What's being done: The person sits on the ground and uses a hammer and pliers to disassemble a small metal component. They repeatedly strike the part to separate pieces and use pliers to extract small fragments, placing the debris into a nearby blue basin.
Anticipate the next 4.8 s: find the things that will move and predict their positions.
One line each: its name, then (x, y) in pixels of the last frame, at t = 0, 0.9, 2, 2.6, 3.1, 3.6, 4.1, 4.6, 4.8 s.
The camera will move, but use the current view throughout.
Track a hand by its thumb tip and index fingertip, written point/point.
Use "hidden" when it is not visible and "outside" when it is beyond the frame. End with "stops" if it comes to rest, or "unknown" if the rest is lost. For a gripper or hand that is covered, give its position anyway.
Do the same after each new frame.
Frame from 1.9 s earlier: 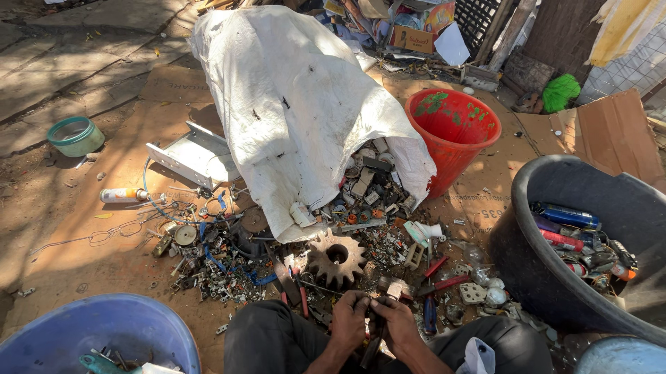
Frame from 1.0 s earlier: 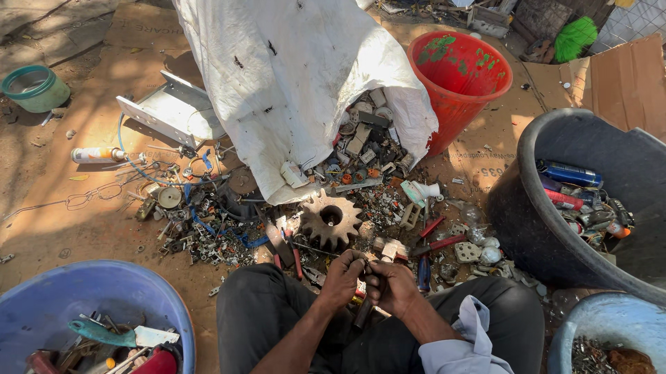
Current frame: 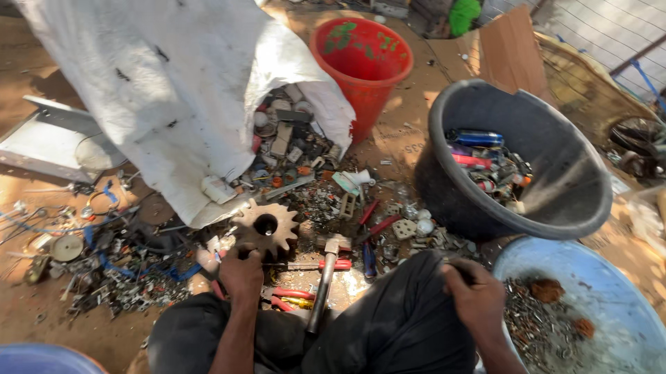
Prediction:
metal hammer: (326, 277) (326, 277) (326, 277) (348, 240) (349, 226) (339, 264) (346, 263) (268, 239) (275, 233)
small dark metal part: (322, 258) (355, 271) hidden hidden hidden hidden hidden hidden hidden
left hand: (261, 247)/(259, 245) (351, 272)/(356, 273) (283, 238)/(282, 243) (306, 195)/(302, 188) (323, 167)/(320, 162) (277, 245)/(266, 232) (268, 246)/(265, 230) (272, 249)/(252, 221) (272, 245)/(254, 222)
right hand: (446, 270)/(449, 264) (361, 276)/(358, 274) (562, 276)/(541, 264) (334, 266)/(330, 255) (329, 259)/(327, 248) (326, 287)/(331, 273) (348, 255)/(349, 262) (299, 259)/(302, 241) (303, 255)/(305, 241)

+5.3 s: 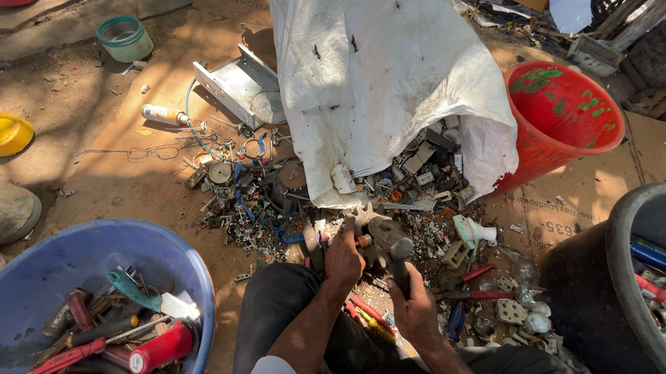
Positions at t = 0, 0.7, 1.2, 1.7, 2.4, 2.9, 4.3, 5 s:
metal hammer: (398, 266) (390, 260) (391, 267) (396, 283) stops
small orange and metal component: (363, 241) (362, 245) (357, 242) (363, 253) (367, 256) (380, 269) (390, 277) (376, 265)
left hand: (351, 252)/(345, 220) (351, 253)/(345, 220) (352, 255)/(350, 228) (354, 258)/(356, 242) (363, 264)/(366, 249) (383, 274)/(383, 271) (392, 283)/(395, 279) (373, 258)/(374, 256)
right hand: (390, 283)/(397, 266) (387, 279)/(393, 265) (386, 278)/(388, 276) (387, 281)/(389, 284) (406, 282)/(399, 276) (404, 274)/(384, 269) (401, 278)/(392, 277) (404, 279)/(400, 278)

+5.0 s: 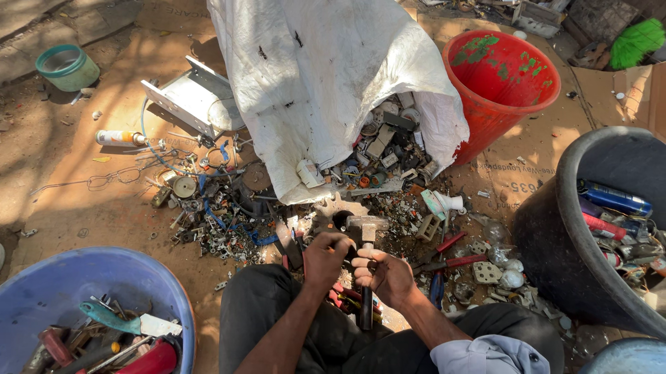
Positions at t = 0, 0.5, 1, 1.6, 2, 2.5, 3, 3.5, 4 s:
metal hammer: (367, 265) (366, 267) (366, 267) (366, 264) (371, 260) (361, 255) (352, 253) (383, 262) (384, 274)
small orange and metal component: (349, 247) (336, 243) (328, 239) (326, 233) (333, 234) (325, 239) (326, 242) (332, 231) (326, 236)
left hand: (344, 241)/(346, 239) (330, 245)/(325, 247) (318, 233)/(334, 230) (326, 241)/(327, 221) (324, 246)/(325, 213) (304, 237)/(307, 231) (296, 231)/(310, 230) (324, 235)/(316, 232) (324, 240)/(321, 235)
right hand: (375, 255)/(370, 256) (497, 281)/(490, 271) (584, 334)/(603, 330) (358, 275)/(365, 266) (359, 268)/(363, 265) (354, 266)/(364, 244) (349, 259)/(354, 252) (382, 249)/(381, 259) (377, 262)/(383, 277)

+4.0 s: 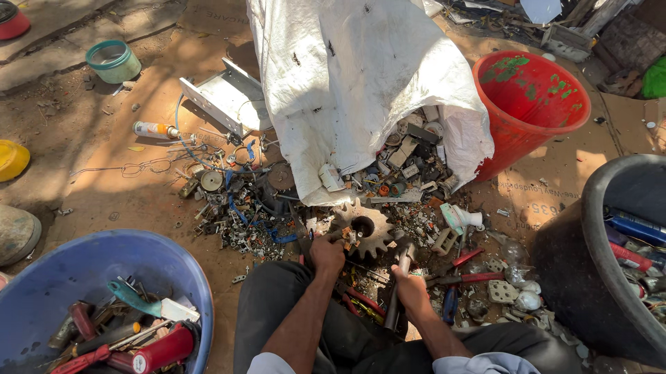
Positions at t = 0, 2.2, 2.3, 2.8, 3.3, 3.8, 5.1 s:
metal hammer: (400, 279) (384, 268) stops
small orange and metal component: (344, 237) (362, 267) (364, 268) (376, 277) (387, 278) (388, 275) (385, 272)
left hand: (342, 241)/(339, 236) (354, 250)/(364, 248) (356, 251)/(365, 249) (368, 268)/(375, 264) (386, 274)/(391, 268) (384, 274)/(389, 268) (381, 268)/(388, 264)

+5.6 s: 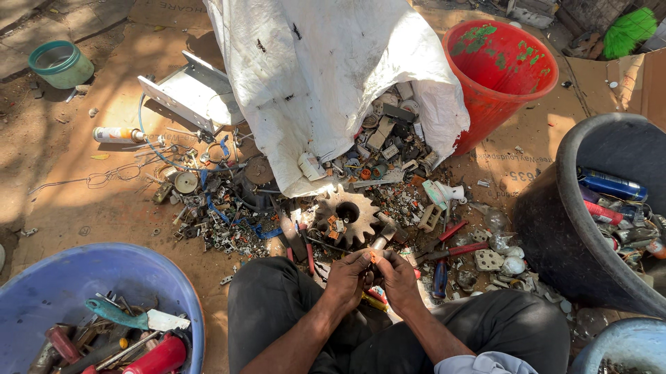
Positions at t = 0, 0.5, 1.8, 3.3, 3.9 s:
small orange and metal component: (373, 257) (370, 255) (318, 249) (346, 243) (378, 266)
left hand: (366, 254)/(376, 252) (362, 251)/(371, 248) (310, 236)/(319, 241) (350, 236)/(351, 242) (376, 269)/(378, 265)
right hand: (378, 258)/(373, 258) (378, 259)/(376, 261) (428, 246)/(424, 241) (407, 240)/(408, 240) (381, 270)/(378, 273)

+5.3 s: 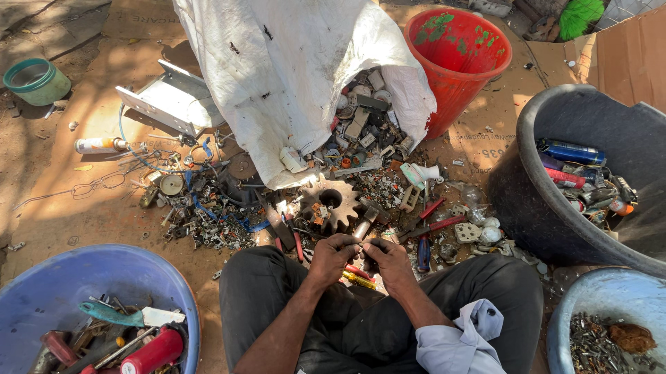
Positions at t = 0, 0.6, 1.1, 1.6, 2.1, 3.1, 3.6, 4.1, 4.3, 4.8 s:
small orange and metal component: (361, 245) (361, 246) (360, 247) (362, 247) (342, 246) (301, 209) (312, 211) (330, 217) (333, 217) (306, 215)
left hand: (356, 247)/(359, 243) (357, 247)/(360, 244) (357, 246)/(360, 242) (358, 249)/(360, 244) (315, 223)/(353, 228) (300, 211)/(289, 207) (312, 213)/(303, 209) (321, 210)/(321, 215) (327, 216)/(331, 228) (305, 214)/(300, 213)
right hand: (366, 246)/(362, 247) (367, 244)/(361, 251) (367, 245)/(361, 250) (369, 242)/(361, 254) (570, 287)/(575, 288) (385, 245)/(387, 231) (355, 250)/(360, 238) (339, 225)/(342, 218) (341, 232)/(342, 222) (339, 252)/(355, 252)

